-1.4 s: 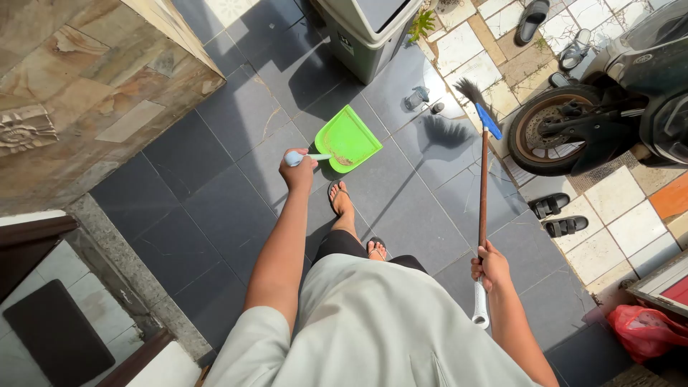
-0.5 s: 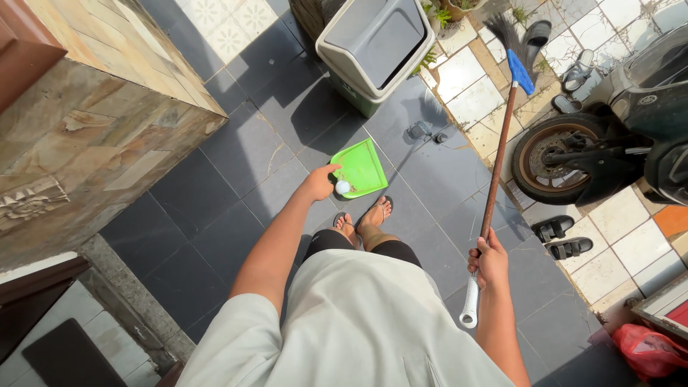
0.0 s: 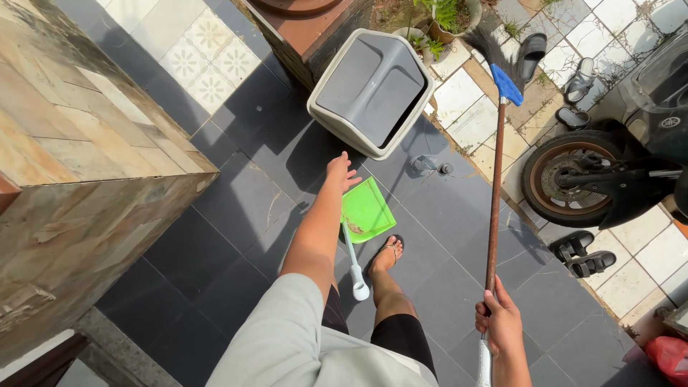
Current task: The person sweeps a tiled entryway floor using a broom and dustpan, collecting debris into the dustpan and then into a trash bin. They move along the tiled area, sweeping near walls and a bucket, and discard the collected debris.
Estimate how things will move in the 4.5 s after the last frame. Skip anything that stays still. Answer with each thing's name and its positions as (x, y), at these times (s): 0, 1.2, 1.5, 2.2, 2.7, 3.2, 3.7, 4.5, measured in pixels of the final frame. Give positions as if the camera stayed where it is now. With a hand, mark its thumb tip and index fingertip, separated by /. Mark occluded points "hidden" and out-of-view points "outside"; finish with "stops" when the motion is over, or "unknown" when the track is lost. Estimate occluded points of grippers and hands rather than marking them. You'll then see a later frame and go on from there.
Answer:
broom with blue head and brown handle: (498, 172) (329, 165) (244, 135) (401, 157) (504, 128) (432, 160) (490, 151) (612, 155)
green long-handled dustpan: (365, 213) (365, 213) (365, 213) (365, 213) (368, 210) (361, 202) (359, 193) (357, 170)
gray trash bin: (368, 99) (227, 220) (227, 226) stops
gray swing-top bin lid: (371, 91) (216, 222) (210, 232) stops
left hand: (344, 153)/(346, 157) (225, 260)/(226, 257) (232, 296)/(231, 295) (335, 284)/(338, 248) (383, 264)/(379, 256) (371, 260)/(369, 261) (383, 253)/(382, 253) (370, 219)/(365, 216)
right hand: (489, 292)/(491, 273) (403, 244)/(399, 227) (304, 171)/(299, 164) (469, 198)/(464, 192) (558, 179)/(548, 170) (519, 235)/(506, 221) (552, 189)/(538, 177) (607, 239)/(611, 228)

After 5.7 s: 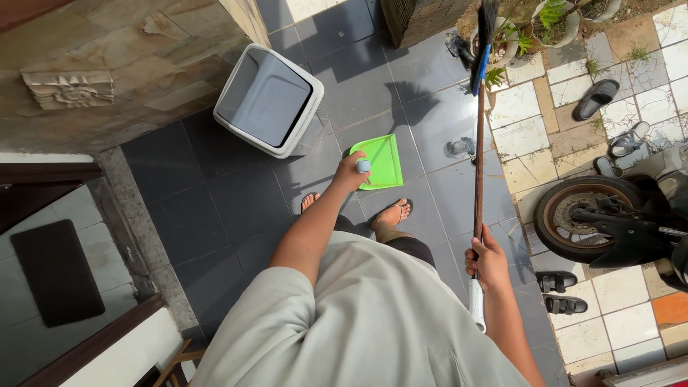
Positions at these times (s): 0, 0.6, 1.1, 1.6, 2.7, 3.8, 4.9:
broom with blue head and brown handle: (479, 151) (446, 150) (470, 163) (499, 175) (424, 130) (402, 109) (499, 142)
gray trash bin: (275, 108) (275, 108) (287, 102) (377, 20) (342, 32) (322, 1) (407, 73)
gray swing-top bin lid: (268, 100) (268, 100) (281, 91) (372, 51) (337, 10) outside (423, 50)
left hand: (369, 173)/(365, 158) (259, 148)/(245, 152) (273, 138)/(273, 139) (324, 85)/(322, 71) (287, 12)/outside (299, 25)/(289, 29) (380, 117)/(372, 116)
right hand: (475, 237)/(484, 222) (422, 239)/(432, 224) (436, 245)/(446, 235) (457, 247)/(467, 238) (389, 201)/(401, 194) (381, 173)/(391, 168) (449, 216)/(463, 208)

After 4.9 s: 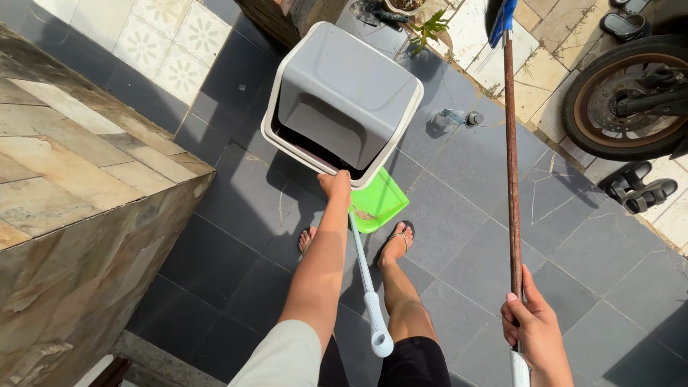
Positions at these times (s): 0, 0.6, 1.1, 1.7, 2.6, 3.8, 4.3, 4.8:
broom with blue head and brown handle: (512, 151) (564, 168) (516, 180) (525, 246) outside outside outside outside
green long-handled dustpan: (375, 202) (375, 202) (375, 202) (371, 195) (285, 172) outside outside outside
gray trash bin: (340, 110) (385, 55) (381, 60) (372, 69) stops
gray swing-top bin lid: (343, 102) (395, 46) (386, 51) (396, 1) stops
left hand: (343, 175)/(333, 175) (384, 95)/(371, 93) (379, 87)/(372, 90) (369, 264)/(375, 265) outside (294, 320)/(279, 291) (262, 294)/(257, 268) (236, 285)/(234, 259)
right hand: (509, 298)/(518, 265) (541, 312)/(553, 281) (509, 319)/(518, 288) outside/(509, 365) outside outside outside outside

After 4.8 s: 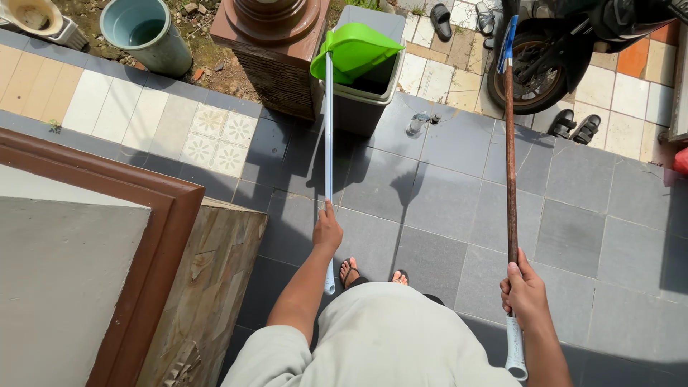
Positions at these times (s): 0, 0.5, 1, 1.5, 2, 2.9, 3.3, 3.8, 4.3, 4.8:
broom with blue head and brown handle: (511, 156) (453, 139) (428, 154) (524, 97) (538, 187) (340, 131) (276, 122) (192, 85) (175, 98) (193, 31)
green long-handled dustpan: (353, 54) (352, 56) (349, 69) (306, 68) (265, 133) (265, 158) (263, 153) (217, 131) (206, 128) (185, 137)
left hand: (331, 221)/(326, 199) (326, 218)/(321, 196) (323, 214)/(320, 190) (331, 225)/(311, 206) (334, 223)/(312, 222) (305, 234)/(295, 236) (311, 214)/(304, 223) (289, 165)/(285, 181) (263, 157)/(263, 171) (249, 145)/(253, 162)
right hand: (512, 266)/(514, 248) (478, 272)/(482, 247) (475, 266)/(476, 242) (570, 227)/(568, 209) (626, 254)/(626, 246) (380, 132)/(387, 132) (322, 112)/(325, 113) (263, 70)/(253, 70) (223, 69)/(218, 73) outside

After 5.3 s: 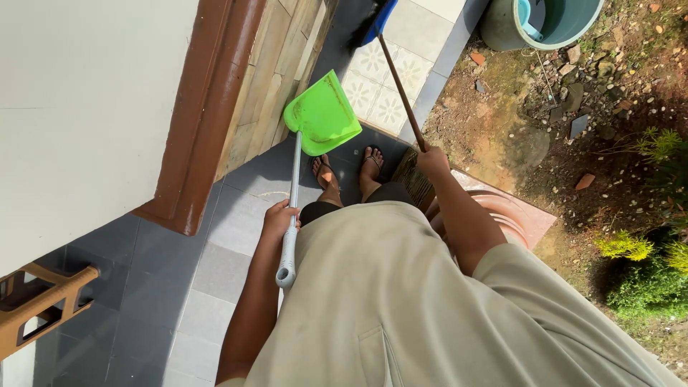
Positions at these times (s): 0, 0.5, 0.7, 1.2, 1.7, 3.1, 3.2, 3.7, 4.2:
broom with blue head and brown handle: (400, 86) (461, 125) (416, 85) (507, 104) (452, 11) outside (411, 14) outside (414, 37)
green long-handled dustpan: (321, 115) (321, 114) (323, 103) (347, 48) (357, 23) (391, 52) (400, 47) (418, 38) (446, 30)
left hand: (298, 211)/(287, 201) (306, 205)/(294, 197) (312, 193)/(301, 186) (323, 138)/(312, 133) (347, 108)/(332, 108) (422, 103)/(420, 106) (441, 79)/(434, 92) (492, 54)/(484, 61) (517, 47)/(519, 41)
right hand: (419, 153)/(423, 146) (483, 178)/(483, 172) (444, 133)/(442, 131) (539, 160)/(539, 150) (493, 63)/(489, 58) outside outside outside outside

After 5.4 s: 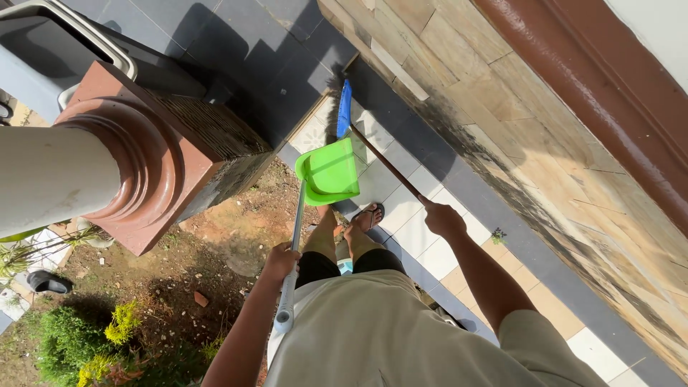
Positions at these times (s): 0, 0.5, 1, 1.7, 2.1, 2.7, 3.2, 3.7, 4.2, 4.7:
broom with blue head and brown handle: (384, 160) (398, 175) (383, 158) (391, 162) (376, 142) (377, 141) (373, 140) (357, 123) (375, 159) (405, 180)
green long-handled dustpan: (327, 173) (333, 174) (338, 178) (342, 175) (342, 177) (340, 179) (336, 174) (344, 177) (352, 171) (348, 173)
left hand: (296, 255)/(290, 247) (296, 257)/(288, 248) (301, 256)/(294, 248) (309, 257)/(300, 248) (311, 256)/(302, 247) (309, 256)/(300, 248) (306, 250)/(297, 241) (311, 250)/(302, 240) (314, 251)/(305, 240) (309, 247)/(302, 237)
right hand: (435, 216)/(424, 201) (430, 238)/(426, 220) (406, 213)/(404, 203) (416, 221)/(413, 209) (407, 183)/(403, 175) (400, 185)/(398, 179) (394, 187)/(392, 181) (387, 175)/(384, 167) (404, 221)/(401, 206) (421, 238)/(420, 232)

